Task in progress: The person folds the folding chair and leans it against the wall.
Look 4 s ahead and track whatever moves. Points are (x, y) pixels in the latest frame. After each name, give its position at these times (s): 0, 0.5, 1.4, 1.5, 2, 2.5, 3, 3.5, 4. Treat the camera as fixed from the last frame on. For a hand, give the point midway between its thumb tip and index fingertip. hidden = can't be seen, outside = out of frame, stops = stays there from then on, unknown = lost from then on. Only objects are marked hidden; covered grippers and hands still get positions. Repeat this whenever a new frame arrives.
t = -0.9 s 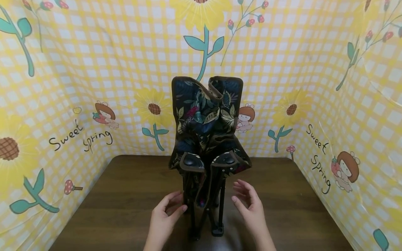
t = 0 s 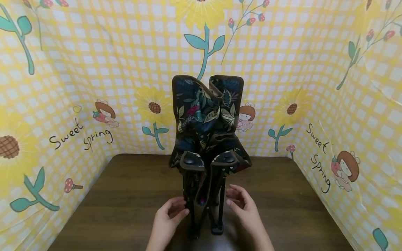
left hand: (180, 201) (183, 204) (188, 207) stops
right hand: (221, 192) (219, 195) (215, 200) (215, 201) (213, 204) stops

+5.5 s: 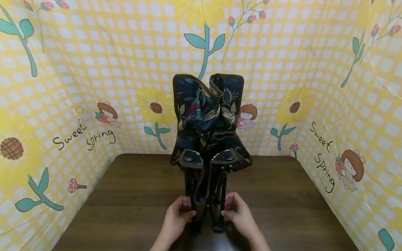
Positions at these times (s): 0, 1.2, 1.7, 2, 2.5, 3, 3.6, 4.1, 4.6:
dark leaf-patterned folding chair: (207, 146) (207, 144) (207, 144) (207, 143) (207, 143) (207, 141) (207, 140) stops
left hand: (187, 205) (187, 201) (187, 200) (188, 200) (188, 199) (189, 198) (189, 196) stops
right hand: (216, 205) (216, 201) (215, 201) (215, 201) (215, 199) (215, 198) (215, 195) stops

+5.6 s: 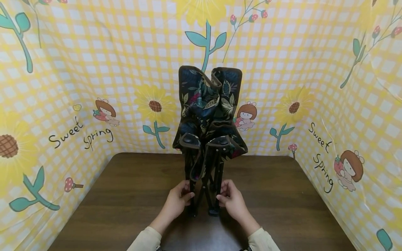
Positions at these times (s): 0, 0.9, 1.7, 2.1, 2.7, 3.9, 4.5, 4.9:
dark leaf-patterned folding chair: (206, 135) (206, 133) (206, 131) (206, 131) (206, 130) (206, 128) stops
left hand: (187, 189) (187, 186) (188, 183) (188, 182) (188, 181) (188, 179) stops
right hand: (212, 190) (212, 188) (212, 185) (211, 184) (211, 183) (211, 180) stops

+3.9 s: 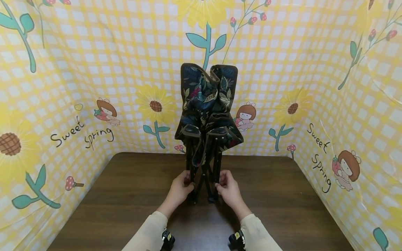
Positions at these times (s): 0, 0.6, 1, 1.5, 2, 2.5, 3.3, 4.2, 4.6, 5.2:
left hand: (188, 178) (188, 177) (188, 176) (187, 174) (187, 172) (187, 171) (187, 169) stops
right hand: (210, 179) (210, 177) (211, 176) (210, 174) (210, 173) (210, 172) (209, 170) stops

